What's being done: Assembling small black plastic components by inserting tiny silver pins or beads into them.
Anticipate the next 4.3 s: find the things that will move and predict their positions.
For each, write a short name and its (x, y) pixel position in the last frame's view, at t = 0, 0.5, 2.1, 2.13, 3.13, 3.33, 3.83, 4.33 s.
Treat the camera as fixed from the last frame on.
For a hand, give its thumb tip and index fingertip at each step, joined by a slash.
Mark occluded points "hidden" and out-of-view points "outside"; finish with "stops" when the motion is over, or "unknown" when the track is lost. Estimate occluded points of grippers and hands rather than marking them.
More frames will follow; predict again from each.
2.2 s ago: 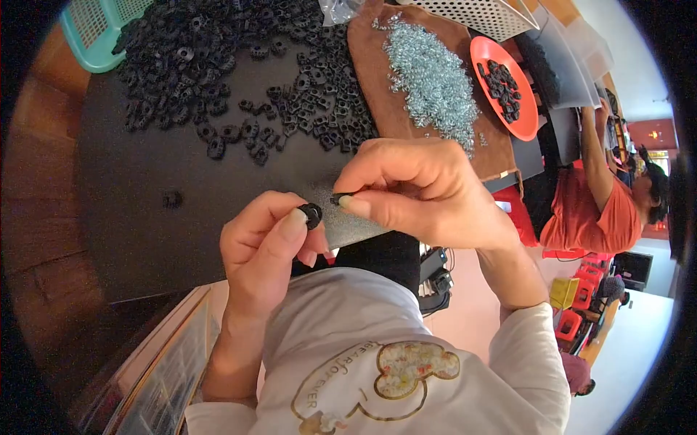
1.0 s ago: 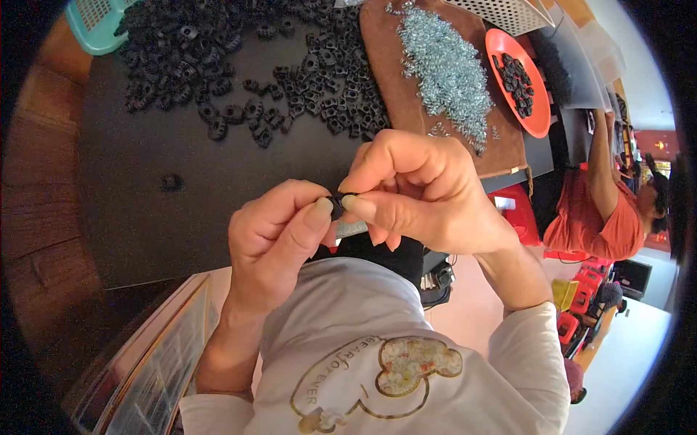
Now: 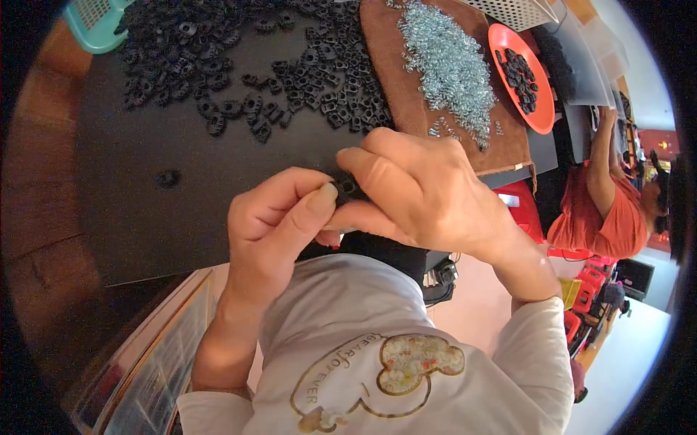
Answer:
black plastic cord-lock housing: (345, 189) (349, 192) (449, 126) (480, 107) hidden hidden hidden hidden
black plastic cord-lock housing: (168, 178) (168, 178) (168, 178) (168, 178) (168, 178) (168, 178) (211, 160) (367, 129)
left hand: (315, 188)/(333, 190) (336, 198)/(350, 199) (342, 209)/(355, 205) (341, 210)/(353, 206) unknown
right hand: (348, 218)/(369, 174) (346, 218)/(354, 162) (449, 144)/(468, 109) (470, 126)/(487, 95) (382, 118)/(373, 89) (250, 188)/(226, 161) (228, 192)/(215, 178) (386, 155)/(366, 115)

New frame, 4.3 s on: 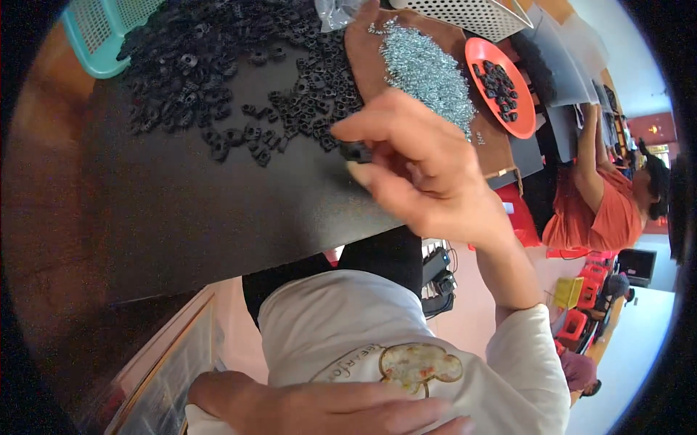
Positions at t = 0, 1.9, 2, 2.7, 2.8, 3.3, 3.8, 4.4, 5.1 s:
black plastic cord-lock housing: (355, 151) (336, 209) (337, 209) (337, 204) (335, 203) (334, 206) (340, 206) (335, 201) (333, 212)
tiny silver spring: hidden hidden hidden hidden (423, 139) (346, 194) (342, 200) (339, 202) hidden
left hand: outside (334, 210)/(335, 212) (334, 211)/(334, 212) (328, 204)/(336, 199) (326, 204)/(334, 198) (318, 203)/(333, 196) (325, 207)/(338, 205) (319, 202)/(334, 202) (319, 212)/(331, 217)
right hand: (373, 173)/(353, 139) (447, 161)/(444, 144) (447, 159)/(444, 142) (438, 159)/(435, 145) (440, 155)/(441, 145) (365, 195)/(361, 190) (360, 210)/(347, 186) (356, 196)/(347, 162) (301, 154)/(302, 141)

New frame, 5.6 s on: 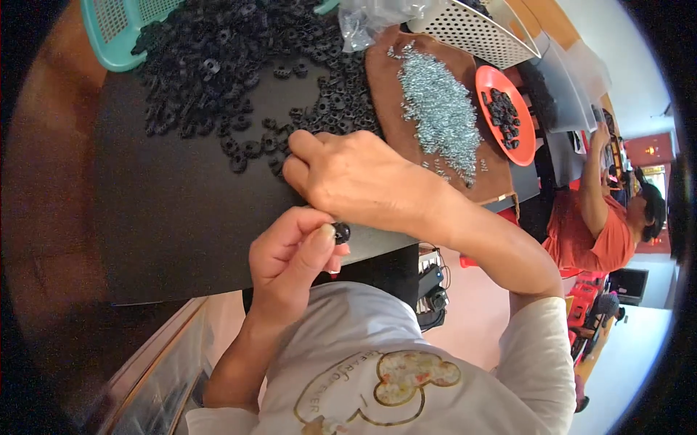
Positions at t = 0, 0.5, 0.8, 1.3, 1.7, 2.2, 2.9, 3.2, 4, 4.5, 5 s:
black plastic cord-lock housing: (340, 233) (329, 220) (338, 222) (348, 226) (348, 230) (344, 226) (359, 227) (359, 229) (345, 220) (345, 226) hidden
small black plastic plunger: hidden (364, 200) (369, 214) (361, 222) (360, 225) (353, 221) hidden hidden hidden hidden hidden
left hand: (327, 234)/(338, 234) (312, 218)/(329, 214) (322, 221)/(336, 218) (333, 223)/(342, 225) (336, 226)/(342, 226) (333, 229)/(338, 225) (348, 231)/(360, 236) (350, 232)/(360, 233) (337, 227)/(347, 223) (338, 232)/(345, 225) (347, 226)/(352, 237)
right hand: (315, 188)/(317, 171) (369, 198)/(373, 196) (380, 208)/(383, 208) (371, 225)/(375, 224) (370, 232)/(376, 232) (363, 229)/(366, 229) (363, 260)/(368, 216) (364, 250)/(364, 211) (350, 235)/(352, 203) (353, 243)/(360, 215) (511, 137)/(518, 135)

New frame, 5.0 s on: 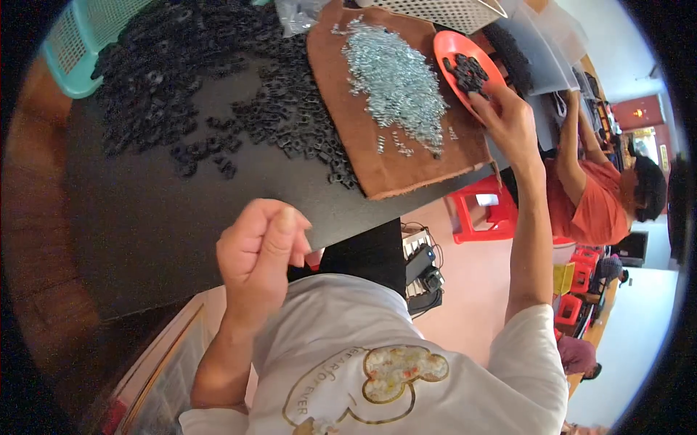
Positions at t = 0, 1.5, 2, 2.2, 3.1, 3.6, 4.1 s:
black plastic cord-lock housing: (186, 169) (184, 162) (247, 166) (270, 207) (286, 221) (296, 226) (286, 215)
tiny silver spring: hidden hidden hidden hidden hidden (398, 144) (370, 160)
left hand: (292, 214)/(303, 225) (321, 236)/(303, 256) (244, 203)/(276, 214) (247, 196)/(278, 204) (266, 216)/(285, 218) (275, 222)/(292, 221) (268, 213)/(286, 214)
right hand: (478, 99)/(487, 97) (211, 164)/(206, 152) (274, 178)/(280, 158) (303, 218)/(289, 199) (414, 157)/(408, 142) (415, 150)/(410, 137) (390, 169)/(388, 160)

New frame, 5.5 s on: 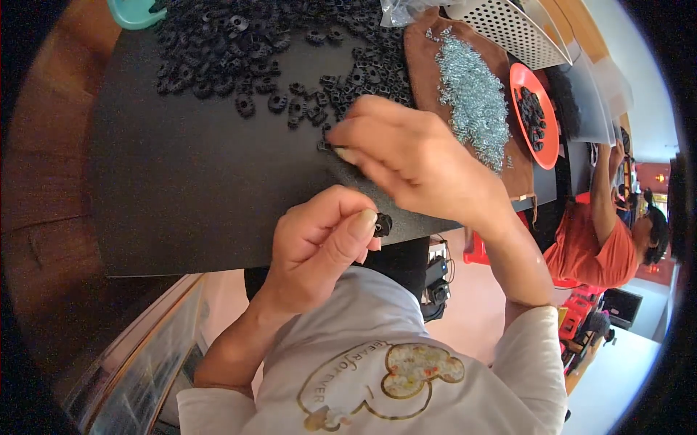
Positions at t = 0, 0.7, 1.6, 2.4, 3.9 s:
black plastic cord-lock housing: (381, 225) hidden (366, 192) (382, 215) (380, 225)
tiny silver spring: (380, 226) hidden (372, 192) hidden hidden
small black plastic plunger: (326, 146) hidden (405, 190) (394, 207) (395, 220)
left hand: (367, 218)/(376, 226) (380, 215)/(388, 225) (347, 187)/(364, 186) (370, 213)/(375, 216) (372, 219)/(371, 229)
right hand: (368, 165)/(350, 145) (355, 160)/(352, 140) (416, 187)/(414, 180) (409, 208)/(410, 209) (401, 232)/(406, 230)

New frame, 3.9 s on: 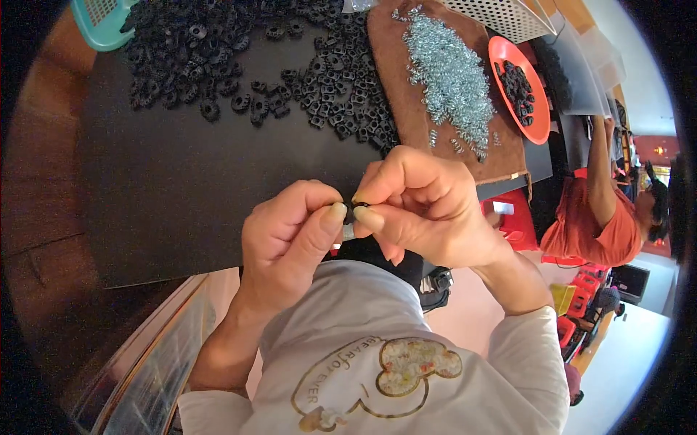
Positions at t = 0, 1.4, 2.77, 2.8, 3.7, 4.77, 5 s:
black plastic cord-lock housing: (347, 213) (358, 197) (351, 199) (351, 199) hidden hidden hidden
left hand: (336, 208)/(340, 219) (343, 193)/(352, 207) (336, 197)/(355, 206) (337, 198)/(355, 207) (340, 203)/(355, 213) (350, 208)/(361, 216) (350, 207)/(361, 216)
right hand: (366, 219)/(371, 217) (359, 216)/(368, 170) (357, 213)/(369, 169) (356, 216)/(369, 174) (532, 96)/(537, 94) (283, 123)/(274, 111) (279, 108)/(272, 96)

